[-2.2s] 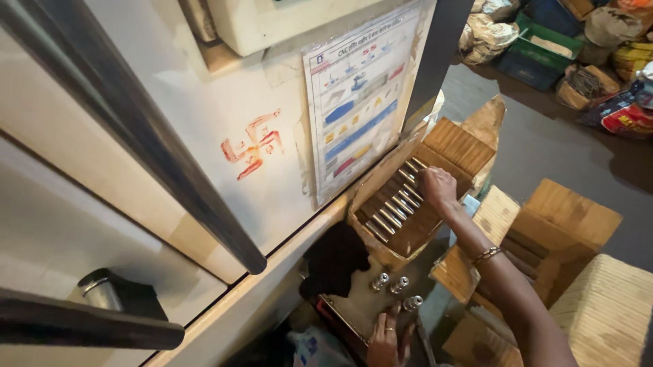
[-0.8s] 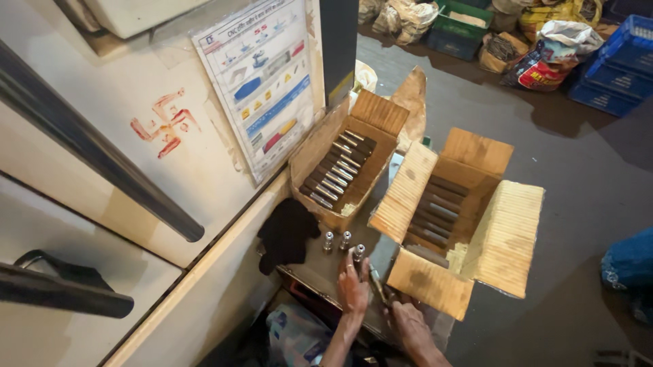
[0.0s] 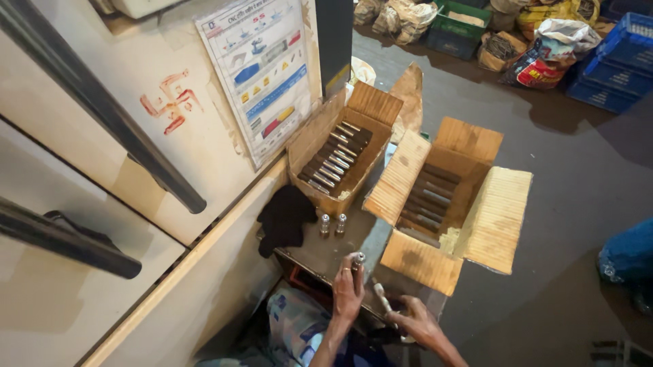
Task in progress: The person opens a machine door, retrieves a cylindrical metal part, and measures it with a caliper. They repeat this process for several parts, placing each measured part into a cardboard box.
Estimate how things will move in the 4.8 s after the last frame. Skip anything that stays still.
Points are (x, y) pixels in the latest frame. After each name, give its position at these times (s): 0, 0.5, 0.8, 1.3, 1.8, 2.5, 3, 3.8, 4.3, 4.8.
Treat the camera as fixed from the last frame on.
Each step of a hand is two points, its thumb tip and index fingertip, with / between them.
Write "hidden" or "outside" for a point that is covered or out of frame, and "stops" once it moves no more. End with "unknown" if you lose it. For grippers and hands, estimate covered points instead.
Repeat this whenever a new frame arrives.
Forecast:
silver micrometer: (388, 310) (384, 312) (393, 310) (398, 292) (379, 303) (376, 307) (373, 299) (370, 301) (371, 305) (373, 311)
cylindrical metal part: (357, 264) (358, 264) (363, 282) (379, 311) (375, 324) (371, 330) (369, 325) (369, 323) (371, 328) (373, 333)
left hand: (360, 265)/(357, 255) (365, 265)/(358, 255) (371, 282)/(368, 272) (385, 317)/(382, 300) (374, 335)/(372, 315) (376, 338)/(371, 322) (375, 337)/(373, 320) (376, 337)/(372, 317) (375, 340)/(372, 322) (380, 345)/(377, 329)
right hand: (387, 313)/(393, 298) (384, 312)/(374, 310) (395, 303)/(383, 298) (409, 271)/(386, 262) (387, 280)/(362, 271) (377, 284)/(364, 276) (375, 279)/(363, 269) (372, 281)/(356, 274) (373, 285)/(358, 276) (386, 285)/(358, 278)

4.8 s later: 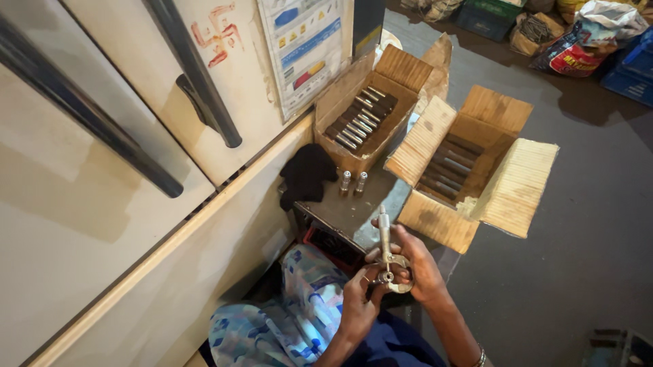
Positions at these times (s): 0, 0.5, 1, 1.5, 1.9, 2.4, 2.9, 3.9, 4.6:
silver micrometer: (387, 253) (389, 251) (386, 255) (386, 254) (387, 257) (389, 258) (389, 259) (387, 260) (379, 236)
cylindrical metal part: (383, 277) (383, 276) (381, 278) (382, 278) (381, 283) (383, 284) (382, 285) (383, 286) (346, 260)
left hand: (390, 284)/(389, 268) (392, 281)/(391, 266) (390, 283)/(389, 269) (390, 284)/(392, 271) (391, 286)/(393, 275) (391, 289)/(393, 273) (390, 289)/(392, 274) (385, 287)/(387, 269) (359, 261)/(351, 247)
right hand: (401, 229)/(374, 223) (391, 232)/(376, 225) (391, 235)/(374, 224) (399, 231)/(376, 225) (417, 228)/(377, 226) (399, 236)/(377, 228) (394, 240)/(378, 234) (388, 239)/(375, 240) (372, 237)/(379, 232)

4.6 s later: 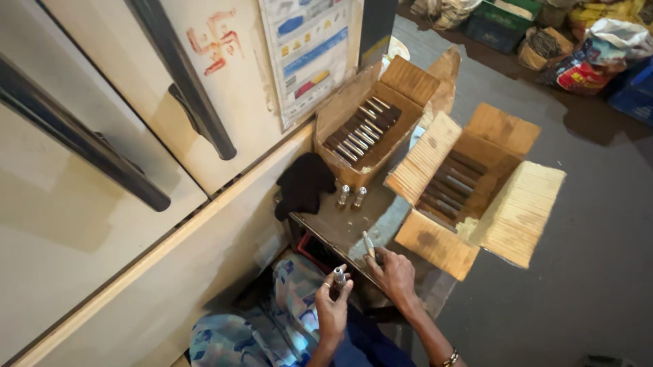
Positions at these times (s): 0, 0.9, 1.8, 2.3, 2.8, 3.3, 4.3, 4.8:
silver micrometer: (373, 257) (377, 243) (377, 243) (377, 243) (377, 243) (393, 258) (406, 271) (403, 276)
cylindrical metal part: (339, 277) (348, 248) (378, 111) (371, 125) stops
cylindrical metal part: (359, 198) (359, 198) (359, 198) (359, 198) (359, 198) (370, 198) (379, 275) (392, 297)
left hand: (351, 282)/(344, 267) (352, 251)/(350, 242) (363, 217)/(343, 192) (357, 222)/(345, 203) (373, 207)/(353, 187) (372, 199)/(367, 186) (384, 278)/(385, 264) (390, 303)/(391, 280)
right hand: (366, 257)/(374, 252) (354, 262)/(354, 248) (360, 107)/(363, 105) (364, 146)/(371, 127) (381, 269)/(387, 252) (381, 262)/(399, 263) (414, 253)/(399, 241) (412, 258)/(396, 242)

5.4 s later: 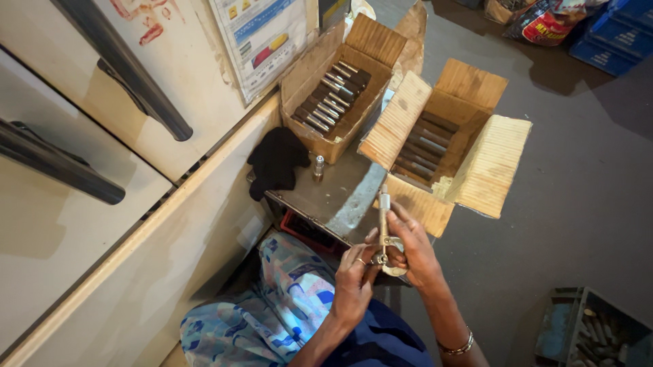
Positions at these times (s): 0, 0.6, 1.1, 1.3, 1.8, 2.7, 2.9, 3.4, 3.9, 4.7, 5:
left hand: (378, 266)/(378, 240) (378, 270)/(380, 248) (379, 270)/(380, 249) (380, 272)/(381, 251) (379, 271)/(380, 251) (378, 270)/(383, 249) (378, 271)/(381, 249) (381, 273)/(386, 254) (380, 273)/(385, 254) (380, 275)/(387, 257) (375, 274)/(383, 250)
right hand: (393, 217)/(380, 203) (395, 218)/(377, 203) (394, 216)/(377, 208) (390, 218)/(379, 209) (389, 219)/(377, 211) (389, 221)/(378, 215) (386, 221)/(377, 212) (401, 216)/(375, 212) (391, 220)/(373, 213) (400, 219)/(375, 213) (388, 221)/(371, 217)

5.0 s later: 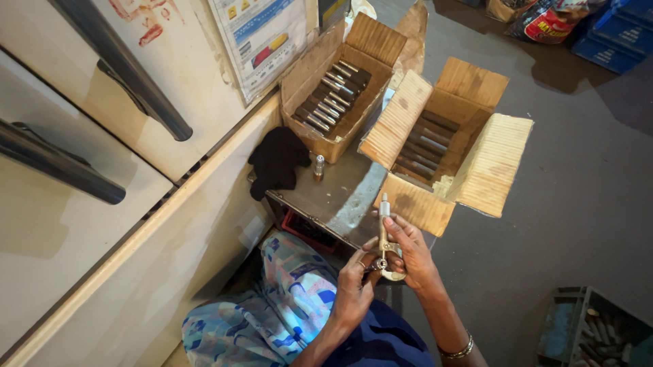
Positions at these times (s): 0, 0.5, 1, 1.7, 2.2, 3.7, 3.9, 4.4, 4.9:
left hand: (378, 272)/(386, 249) (377, 273)/(383, 249) (376, 272)/(376, 244) (380, 271)/(383, 251) (381, 271)/(382, 251) (372, 265)/(368, 245) stops

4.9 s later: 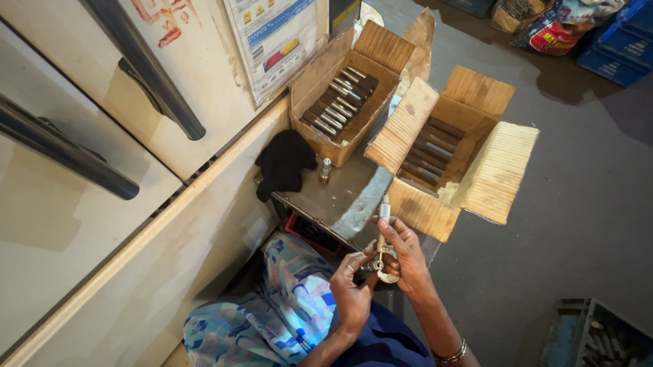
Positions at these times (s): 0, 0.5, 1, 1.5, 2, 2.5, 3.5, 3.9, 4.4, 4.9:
right hand: (385, 223)/(374, 221) (384, 225)/(377, 225) (414, 215)/(374, 218) (414, 216)/(374, 219) (409, 218)/(375, 221) (408, 219)/(375, 221) (407, 223)/(376, 222) (408, 223)/(377, 222) (392, 226)/(376, 222) (405, 222)/(377, 220)

